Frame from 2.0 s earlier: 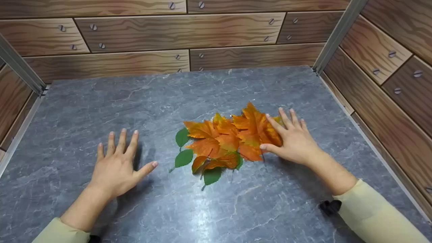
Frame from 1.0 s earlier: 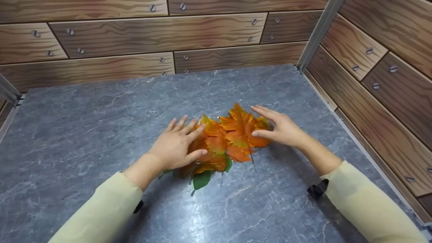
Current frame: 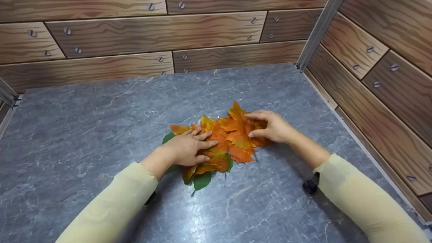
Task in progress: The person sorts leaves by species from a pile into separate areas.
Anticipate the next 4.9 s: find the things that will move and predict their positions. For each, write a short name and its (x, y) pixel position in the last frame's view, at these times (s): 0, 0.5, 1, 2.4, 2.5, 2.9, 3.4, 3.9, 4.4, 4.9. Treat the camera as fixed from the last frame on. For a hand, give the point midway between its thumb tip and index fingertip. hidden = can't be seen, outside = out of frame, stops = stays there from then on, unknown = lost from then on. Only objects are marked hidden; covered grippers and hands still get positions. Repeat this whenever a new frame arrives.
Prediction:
orange maple leaf: (242, 126) (242, 126) (243, 126) (261, 89) (261, 90) (257, 95) stops
right hand: (252, 129) (253, 128) (252, 128) (268, 91) (267, 92) (264, 95) (267, 94) (267, 94) (263, 108) (262, 111)

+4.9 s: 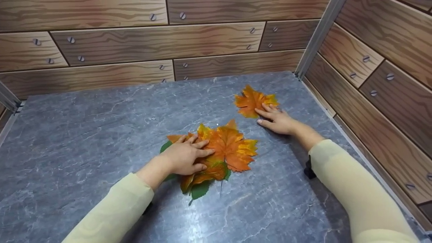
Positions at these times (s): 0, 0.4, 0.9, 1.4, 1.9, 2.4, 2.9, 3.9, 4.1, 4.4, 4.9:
orange maple leaf: (227, 146) (227, 146) (227, 145) (229, 145) (230, 141) (230, 118) (230, 125) (228, 120) (225, 119) (223, 110) (223, 97)
left hand: (218, 161) (218, 149) (223, 142) (225, 145) (228, 142) (229, 123) (228, 129) (224, 133) (225, 130) (224, 118) (225, 100)

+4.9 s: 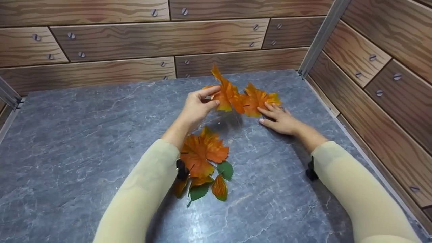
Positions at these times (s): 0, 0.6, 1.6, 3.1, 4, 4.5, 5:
orange maple leaf: (225, 95) (220, 106) (218, 107) stops
orange maple leaf: (200, 152) (200, 152) (200, 152) (200, 150) (197, 147) (181, 128) (177, 104)
left hand: (227, 99) (218, 110) (213, 110) (193, 151) (193, 136) (183, 117) (179, 97)

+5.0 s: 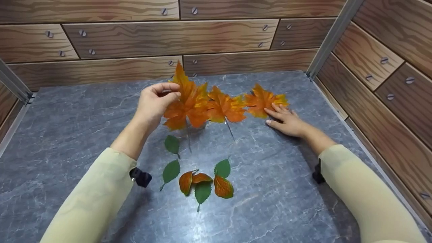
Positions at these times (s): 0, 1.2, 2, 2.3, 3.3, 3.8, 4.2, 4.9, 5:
orange maple leaf: (186, 103) (178, 113) stops
left hand: (187, 96) (176, 105) (179, 107) (180, 107) (176, 105) (173, 103) (175, 118) (180, 163) (181, 166)

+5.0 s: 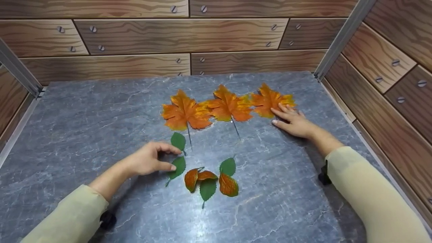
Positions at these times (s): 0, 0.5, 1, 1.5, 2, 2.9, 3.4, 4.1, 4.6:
small green leaf: (177, 168) (176, 167) (175, 167) (172, 167) (171, 163) (104, 138) stops
left hand: (186, 163) (189, 168) (188, 169) (187, 170) (185, 165) (118, 136) (117, 138) (118, 145) unknown

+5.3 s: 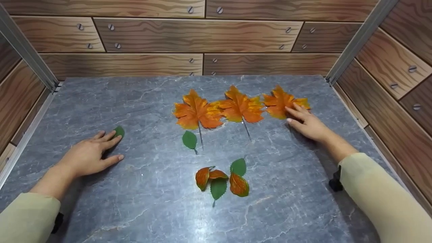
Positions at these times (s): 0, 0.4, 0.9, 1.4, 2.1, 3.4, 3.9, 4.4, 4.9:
small green leaf: (238, 167) (238, 167) (238, 167) (238, 167) (238, 163) (239, 140) (195, 126) (147, 121) (136, 132)
right hand: (291, 118) (286, 114) (246, 149) (240, 167) (242, 166) (245, 143) (205, 129) (156, 126) (147, 135)

